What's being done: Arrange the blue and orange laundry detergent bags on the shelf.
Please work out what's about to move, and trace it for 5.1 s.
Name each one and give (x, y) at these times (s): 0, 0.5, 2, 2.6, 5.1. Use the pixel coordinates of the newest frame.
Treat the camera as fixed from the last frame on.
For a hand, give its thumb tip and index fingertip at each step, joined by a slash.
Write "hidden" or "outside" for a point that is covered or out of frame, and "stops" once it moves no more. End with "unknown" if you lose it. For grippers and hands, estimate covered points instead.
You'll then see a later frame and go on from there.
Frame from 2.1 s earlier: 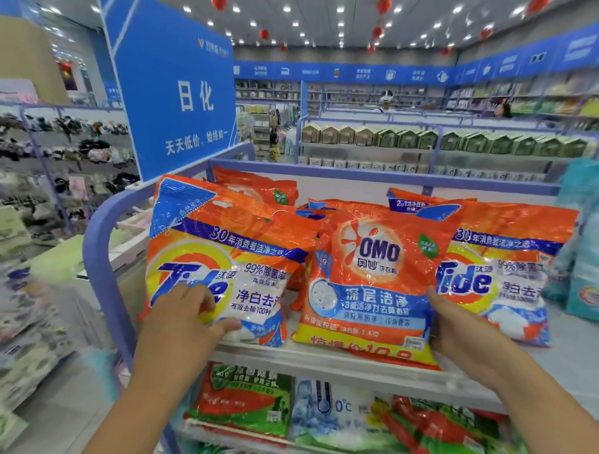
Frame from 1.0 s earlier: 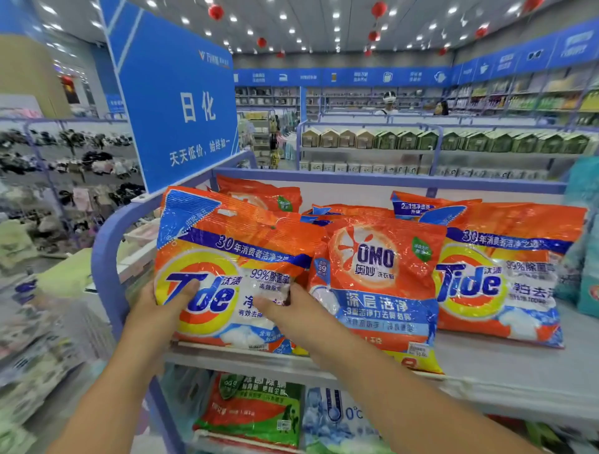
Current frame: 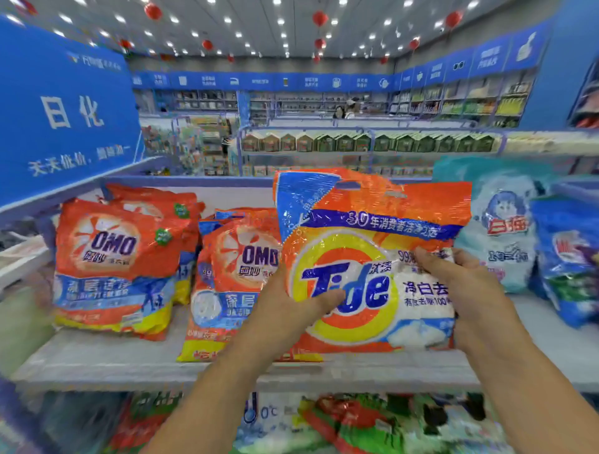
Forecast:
large orange Tide detergent bag: (372, 262) (403, 284) (389, 285) stops
orange OMO detergent bag: (234, 286) (234, 286) (71, 277) (58, 282) hidden
small orange Tide detergent bag: hidden hidden (239, 279) (228, 274) (296, 266)
left hand: (343, 293)/(323, 267) (384, 287)/(366, 284) (64, 276)/(57, 271) (143, 322)/(136, 283) (489, 292)/(494, 276)
right hand: (409, 255)/(413, 246) (450, 267)/(457, 269) (260, 302)/(271, 296) (228, 295)/(272, 239) (470, 301)/(467, 283)

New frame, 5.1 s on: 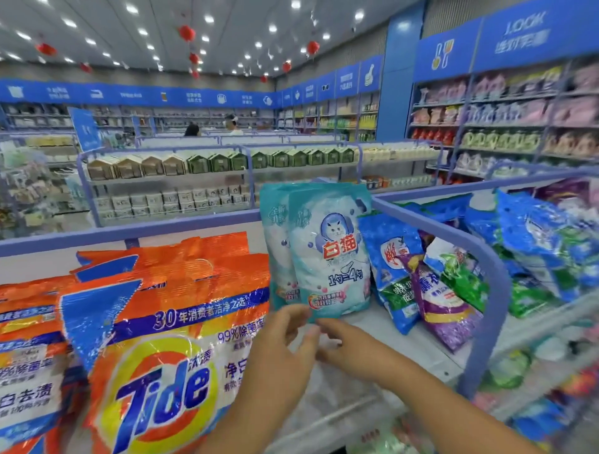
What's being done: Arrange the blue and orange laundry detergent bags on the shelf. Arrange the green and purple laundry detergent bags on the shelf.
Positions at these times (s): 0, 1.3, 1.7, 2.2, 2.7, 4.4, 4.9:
green and white Ariel detergent bag: (461, 273) (461, 273) (461, 273) (461, 273) (461, 273) (475, 274) (499, 264)
green and white Ariel detergent bag: (519, 292) (519, 292) (519, 292) (519, 292) (519, 292) (535, 273) (562, 245)
left hand: (318, 334)/(316, 317) (368, 338)/(342, 304) (451, 405)/(396, 353) outside/(558, 360) outside (488, 266)/(453, 260) (503, 255)/(486, 240)
right hand: (302, 349)/(309, 319) (400, 343)/(391, 307) (479, 405)/(458, 349) outside outside (516, 284)/(540, 286) (548, 245)/(565, 253)

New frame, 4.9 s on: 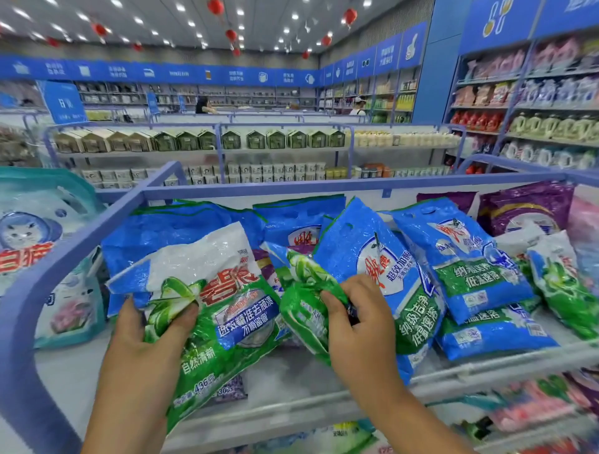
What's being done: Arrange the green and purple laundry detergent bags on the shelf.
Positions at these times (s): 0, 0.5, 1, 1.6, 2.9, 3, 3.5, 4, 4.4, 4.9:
green and white Ariel detergent bag: (211, 314) hidden hidden (463, 223) (457, 225) stops
green and white Ariel detergent bag: (309, 300) hidden hidden (520, 235) hidden hidden (520, 237) stops
purple lavender detergent bag: (227, 388) (227, 388) (227, 388) hidden (184, 330) (186, 333) (143, 295) (412, 227) (575, 206) (532, 220)
purple lavender detergent bag: (283, 267) (283, 267) hidden hidden (280, 293) (277, 299) (257, 256) (503, 211) outside outside

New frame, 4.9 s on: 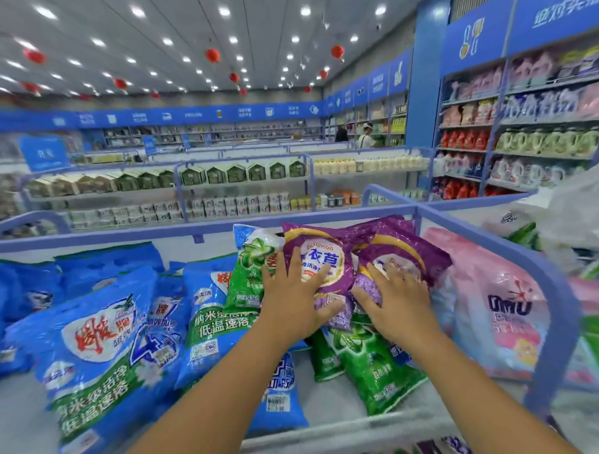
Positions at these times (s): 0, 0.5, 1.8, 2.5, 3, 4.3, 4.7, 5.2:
purple lavender detergent bag: (318, 267) (304, 343) stops
purple lavender detergent bag: (398, 267) (408, 332) stops
blue Diao detergent bag: (98, 356) (98, 356) (109, 360) (87, 347) outside outside stops
blue Diao detergent bag: (217, 318) (217, 318) (207, 317) (197, 333) (157, 352) (28, 328) (16, 346) (16, 346)
blue Diao detergent bag: hidden hidden (185, 353) (185, 353) (185, 353) (185, 353) (185, 353) (194, 333)
left hand: (343, 303)/(328, 263) (223, 314)/(216, 275) (100, 364)/(96, 362) (50, 326)/(54, 324) outside outside outside (131, 352)/(124, 324)
right hand: (355, 288)/(370, 263) (276, 286)/(292, 253) (209, 333)/(226, 323) (203, 343)/(259, 351) (142, 365)/(197, 344) (80, 326)/(89, 319) (93, 330)/(94, 328) (222, 370)/(261, 367)

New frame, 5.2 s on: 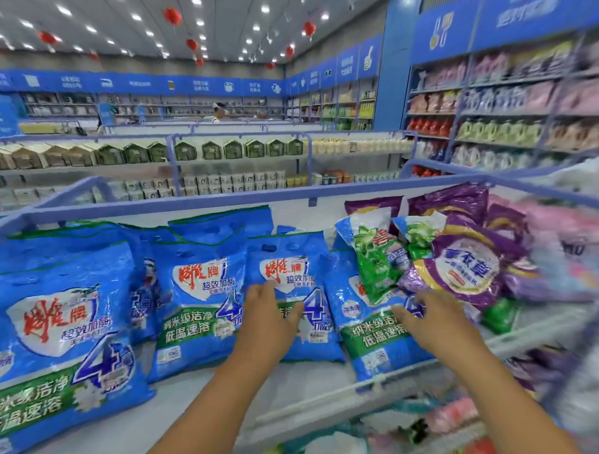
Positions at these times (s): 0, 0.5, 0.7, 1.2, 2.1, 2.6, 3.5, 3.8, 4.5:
green and white Ariel detergent bag: (376, 253) (376, 253) (376, 253) (376, 253) (376, 253) (376, 253) (376, 253) (376, 253) (387, 266)
blue Diao detergent bag: (292, 295) (290, 299) (289, 298) (306, 291) (155, 292) (51, 366) stops
blue Diao detergent bag: (379, 323) (389, 328) (391, 328) (396, 330) (298, 273) (216, 328) (204, 326) stops
blue Diao detergent bag: hidden hidden hidden hidden (367, 316) (367, 316) (367, 316) (375, 306) (366, 268)
left hand: (302, 302)/(273, 281) (285, 274)/(275, 278) (299, 280)/(266, 270) (325, 259)/(295, 248) (141, 266)/(85, 241) outside (252, 324)/(258, 315) (351, 286)/(337, 279) (340, 263)/(348, 254)
right hand: (393, 308)/(415, 306) (390, 310)/(411, 318) (396, 315)/(399, 307) (407, 319)/(398, 306) (324, 286)/(321, 257) (234, 312)/(242, 304) (338, 309)/(340, 304) (400, 315)/(401, 280) (377, 302)/(377, 272)

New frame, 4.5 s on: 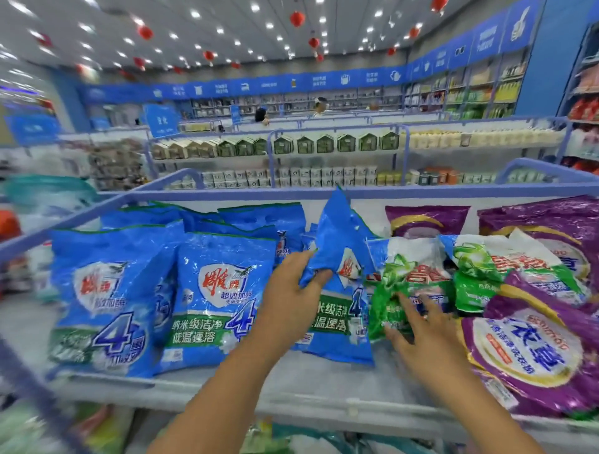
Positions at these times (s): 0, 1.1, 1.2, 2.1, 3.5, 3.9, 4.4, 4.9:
green and white Ariel detergent bag: (410, 286) (367, 289) (367, 289) (403, 287) (344, 293) (344, 332) hidden hidden
green and white Ariel detergent bag: (505, 270) (505, 270) (505, 270) (489, 268) (464, 214) (371, 285) (347, 306) (337, 307)
blue Diao detergent bag: (337, 281) (246, 288) (249, 283) (231, 307) stops
left hand: (328, 271)/(333, 263) (198, 273)/(184, 267) (198, 267)/(187, 260) (414, 293)/(372, 286) (377, 300)/(355, 265) (300, 243)/(303, 232) (359, 347)/(338, 279) (407, 296)/(412, 275)
right hand: (387, 323)/(401, 290) (250, 269)/(255, 270) (252, 261)/(257, 269) (532, 257)/(534, 256) (479, 190)/(494, 192) (383, 249)/(386, 249) (351, 266)/(379, 269) (540, 260)/(544, 257)

